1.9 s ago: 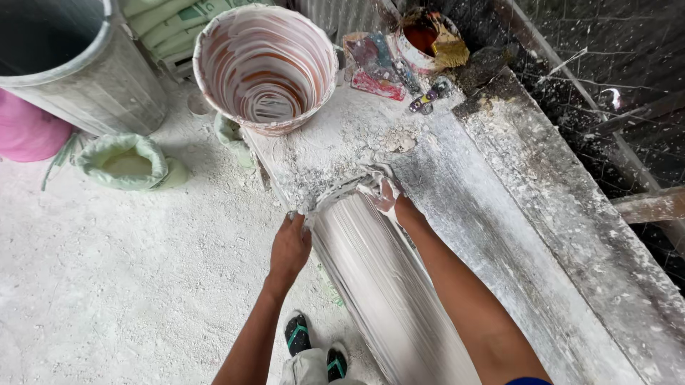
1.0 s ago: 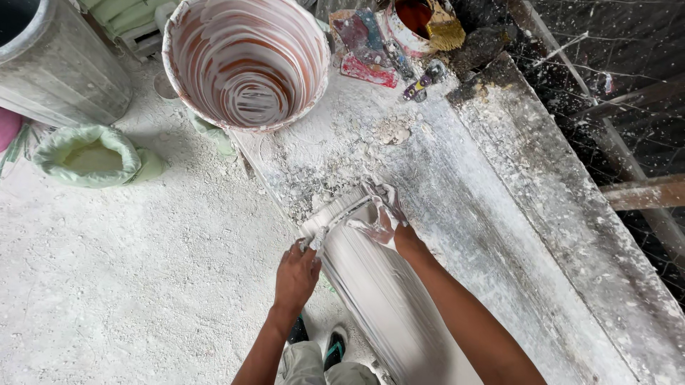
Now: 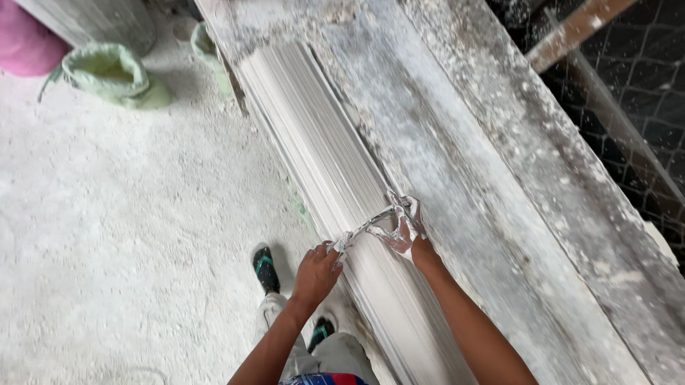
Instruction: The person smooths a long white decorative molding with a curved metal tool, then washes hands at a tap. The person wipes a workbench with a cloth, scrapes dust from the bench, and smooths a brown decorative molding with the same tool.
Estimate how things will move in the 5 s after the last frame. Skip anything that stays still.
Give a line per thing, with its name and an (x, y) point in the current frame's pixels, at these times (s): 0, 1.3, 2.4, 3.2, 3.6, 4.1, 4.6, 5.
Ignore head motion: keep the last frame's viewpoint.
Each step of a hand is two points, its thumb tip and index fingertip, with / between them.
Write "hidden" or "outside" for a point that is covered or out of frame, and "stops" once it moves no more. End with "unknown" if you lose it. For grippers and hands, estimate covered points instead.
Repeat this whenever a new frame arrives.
curved metal scraper tool: (371, 221) outside outside outside outside outside outside outside
left hand: (340, 265)/(339, 248) outside outside outside outside outside outside outside
right hand: (403, 210)/(400, 204) outside outside outside outside outside outside outside

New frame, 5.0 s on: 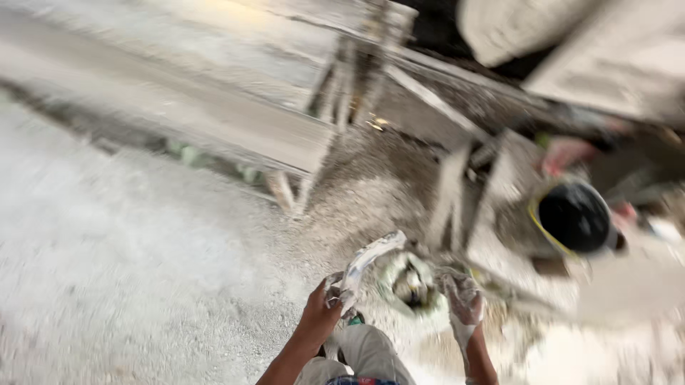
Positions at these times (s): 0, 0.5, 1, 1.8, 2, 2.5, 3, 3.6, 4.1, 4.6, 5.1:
curved metal scraper tool: (365, 258) (515, 384) outside outside outside outside (675, 368) (648, 356) stops
left hand: (349, 297)/(345, 277) outside outside outside outside outside outside/(668, 365) (669, 332)/(654, 329) (672, 319)/(661, 320) (671, 311)/(668, 313) outside
right hand: (465, 278)/(448, 270) outside outside outside outside outside outside/(675, 348) (654, 316)/(637, 311) (662, 308)/(647, 306) (664, 324)/(651, 326) (655, 313)/(646, 315)

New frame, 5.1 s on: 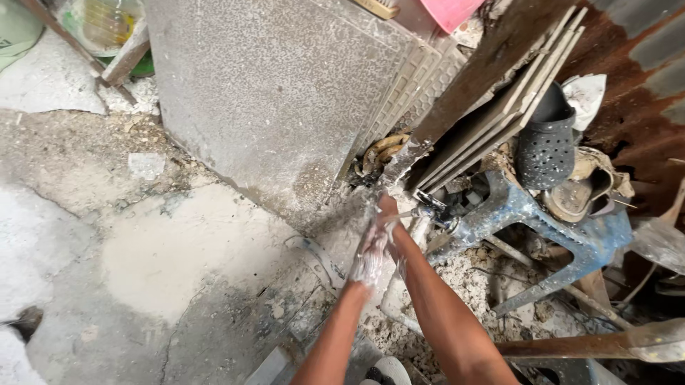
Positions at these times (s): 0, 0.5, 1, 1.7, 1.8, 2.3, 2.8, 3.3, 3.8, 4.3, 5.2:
curved metal scraper tool: (316, 252) (316, 252) (316, 252) (316, 252) (316, 252) (312, 248) (342, 249) (372, 233) (387, 226) (381, 236) (370, 253)
left hand: (377, 212)/(383, 202) (379, 192)/(380, 190) (374, 223)/(369, 211) (391, 187)/(380, 189) (397, 186)/(387, 185) (352, 254)/(353, 243) (330, 250)/(337, 236) (367, 214)/(363, 216) (374, 196)/(374, 195) (364, 203)/(368, 204) (371, 226)/(379, 220)
right hand: (362, 190)/(355, 196) (364, 207)/(362, 207) (353, 187)/(346, 198) (375, 208)/(366, 207) (372, 224)/(381, 213) (368, 203)/(360, 213) (370, 260)/(360, 260) (373, 233)/(353, 234) (388, 223)/(378, 222) (378, 236)/(371, 242) (385, 226)/(379, 227)

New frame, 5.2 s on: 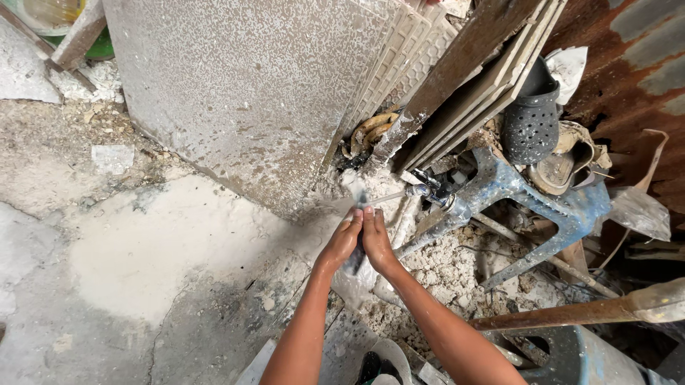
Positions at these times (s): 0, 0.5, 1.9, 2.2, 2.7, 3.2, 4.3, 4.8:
curved metal scraper tool: (359, 235) (373, 240) (369, 245) (378, 239) (386, 255) (382, 254) (416, 175) (413, 199)
left hand: (359, 208)/(366, 202) (372, 185)/(383, 189) (356, 173)/(372, 178) (366, 188)/(369, 178) (377, 199)/(370, 173) (372, 192)/(364, 175) (387, 190)/(387, 202) (373, 201)/(377, 202)
right hand: (373, 208)/(366, 210) (379, 209)/(371, 214) (372, 195)/(359, 196) (379, 192)/(362, 217) (369, 197)/(357, 198) (370, 188)/(350, 193) (398, 188)/(387, 186) (382, 196)/(371, 189)

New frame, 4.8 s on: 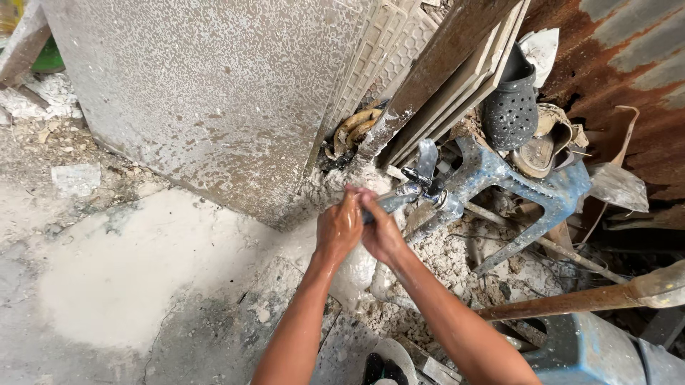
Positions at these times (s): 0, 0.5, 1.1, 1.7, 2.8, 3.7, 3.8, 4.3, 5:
curved metal scraper tool: (400, 195) (406, 172) (359, 228) (362, 202) hidden hidden hidden hidden hidden
left hand: (359, 199)/(363, 199) (379, 219)/(372, 202) (351, 179)/(362, 171) (359, 210)/(346, 183) (447, 216)/(436, 222) unknown
right hand: (368, 193)/(356, 186) (388, 189)/(373, 190) (364, 211)/(347, 223) (369, 171)/(349, 185) (381, 220)/(373, 218) unknown

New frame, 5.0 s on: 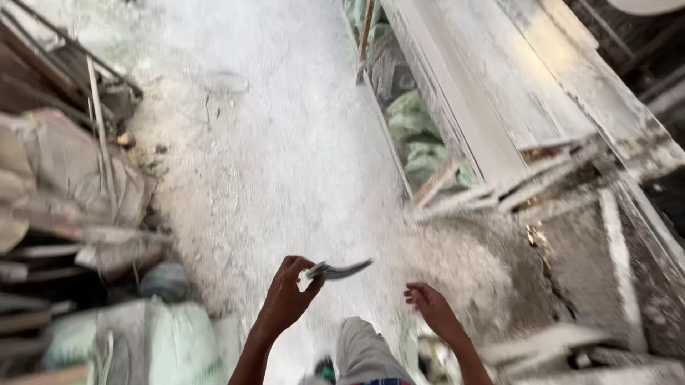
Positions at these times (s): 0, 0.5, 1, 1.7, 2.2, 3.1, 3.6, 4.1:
curved metal scraper tool: (338, 272) (292, 92) (305, 2) outside outside outside stops
left hand: (317, 277)/(312, 267) (297, 100)/(294, 100) (303, 13)/(306, 18) outside outside outside outside outside
right hand: (412, 292)/(406, 287) (370, 137)/(366, 140) (323, 21)/(324, 18) outside outside outside outside outside

